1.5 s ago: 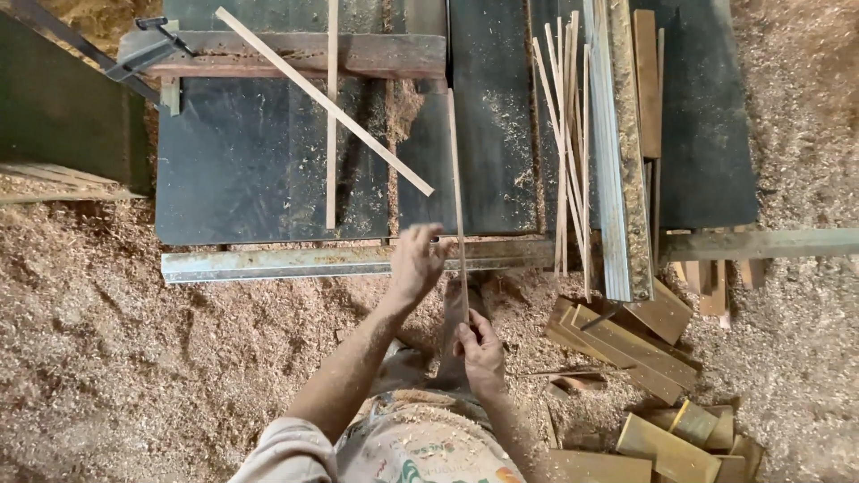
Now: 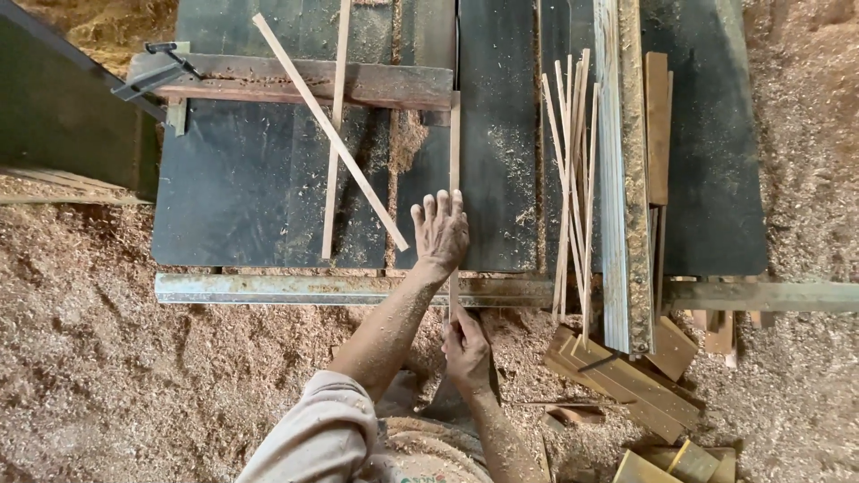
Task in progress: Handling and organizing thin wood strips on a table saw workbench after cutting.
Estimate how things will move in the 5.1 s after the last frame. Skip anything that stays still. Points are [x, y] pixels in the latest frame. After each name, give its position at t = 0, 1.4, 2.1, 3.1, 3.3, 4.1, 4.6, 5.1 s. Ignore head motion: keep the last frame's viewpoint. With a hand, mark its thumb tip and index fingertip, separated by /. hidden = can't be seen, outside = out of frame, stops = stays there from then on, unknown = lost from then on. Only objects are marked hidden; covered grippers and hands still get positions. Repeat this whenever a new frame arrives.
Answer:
thin wood strip: [455, 215] [446, 131] [443, 64] [673, 249] [483, 239] [445, 218] [444, 194] [443, 167]
left hand: [460, 217]/[455, 190] [445, 187]/[432, 170] [431, 272]/[421, 252] [520, 307]/[523, 298] [488, 248]/[490, 255] [457, 242]/[449, 216] [452, 220]/[447, 196] [453, 191]/[447, 167]
right hand: [449, 325]/[449, 306] [446, 241]/[450, 223] [448, 169]/[452, 169] [524, 374]/[529, 351] [462, 369]/[466, 350] [448, 324]/[450, 301] [445, 303]/[448, 279] [444, 273]/[447, 249]

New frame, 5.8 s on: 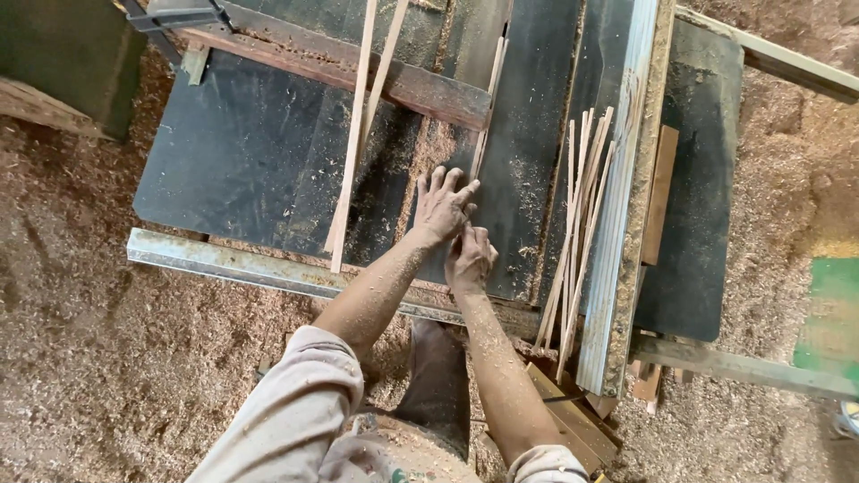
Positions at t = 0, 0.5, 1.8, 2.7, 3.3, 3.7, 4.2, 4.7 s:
thin wood strip: [481, 145] [484, 120] [476, 268] [657, 257] stops
thin wood strip: [354, 134] [354, 134] [354, 134] [362, 152] [470, 276] [468, 280] [470, 270] [471, 253]
left hand: [474, 207]/[475, 185] [472, 190]/[473, 166] [479, 359]/[487, 348] [361, 233]/[362, 233] [442, 353]/[448, 356] [451, 356]/[453, 350] [452, 348]/[460, 345] [470, 274]/[466, 253]
right hand: [457, 241]/[464, 221] [466, 216]/[466, 202] [474, 379]/[473, 356] [561, 331]/[566, 319] [422, 399]/[415, 387] [432, 396]/[433, 385] [436, 395]/[441, 376] [438, 377]/[456, 353]

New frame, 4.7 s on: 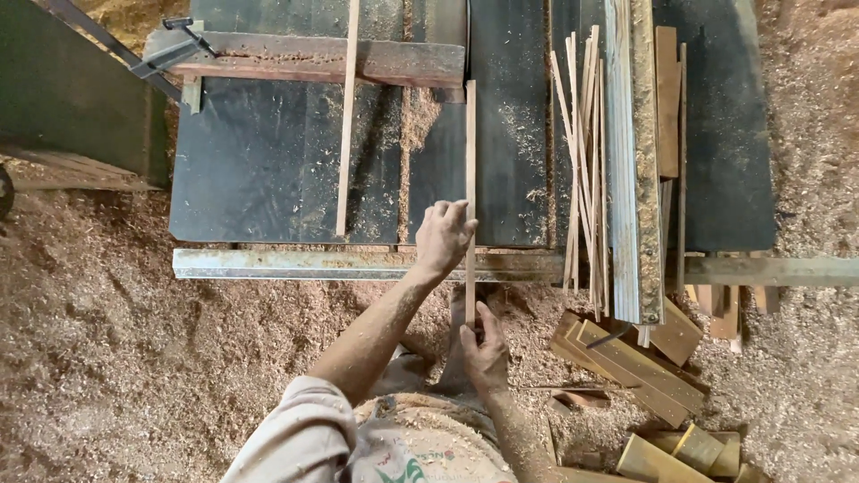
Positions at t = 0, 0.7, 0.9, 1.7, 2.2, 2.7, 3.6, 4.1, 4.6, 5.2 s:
thin wood strip: [471, 204] [466, 182] [464, 177] [459, 138] [456, 100] [452, 60] [472, 287] [476, 219] [471, 215] [461, 180]
left hand: [474, 224]/[466, 205] [475, 187]/[469, 164] [473, 183]/[468, 161] [470, 146]/[468, 128] [473, 150]/[469, 131] [448, 201]/[445, 191] [473, 253]/[487, 238] [483, 226]/[482, 237] [483, 238]/[473, 211] [468, 209]/[463, 187]
right hand: [462, 329]/[477, 305] [461, 307]/[469, 283] [460, 305]/[469, 280] [457, 266]/[462, 239] [457, 226]/[462, 201] [460, 173]/[463, 165] [525, 398]/[516, 368] [466, 345]/[471, 324] [469, 326]/[479, 300] [461, 296]/[465, 272]

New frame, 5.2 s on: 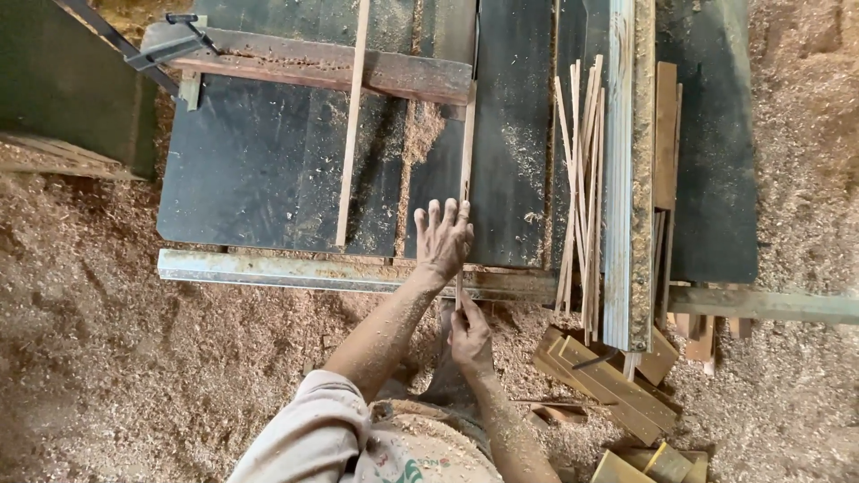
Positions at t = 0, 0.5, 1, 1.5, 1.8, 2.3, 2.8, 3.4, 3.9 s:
thin wood strip: [464, 199] [465, 164] [468, 129] [470, 83] [469, 85] [461, 262] [446, 263] [406, 336] [386, 360]
left hand: [466, 226]/[463, 203] [467, 194]/[463, 172] [472, 169]/[467, 148] [471, 149]/[467, 129] [470, 153]/[465, 132] [462, 306]/[452, 270] [444, 325]/[448, 317] [394, 352]/[397, 341] [385, 359]/[386, 342]
right hand: [455, 313]/[460, 289] [455, 280]/[460, 255] [457, 247]/[463, 222] [461, 204]/[463, 186] [462, 205]/[462, 191] [443, 364]/[443, 351] [540, 317]/[549, 307] [389, 347]/[387, 344] [367, 369]/[367, 359]

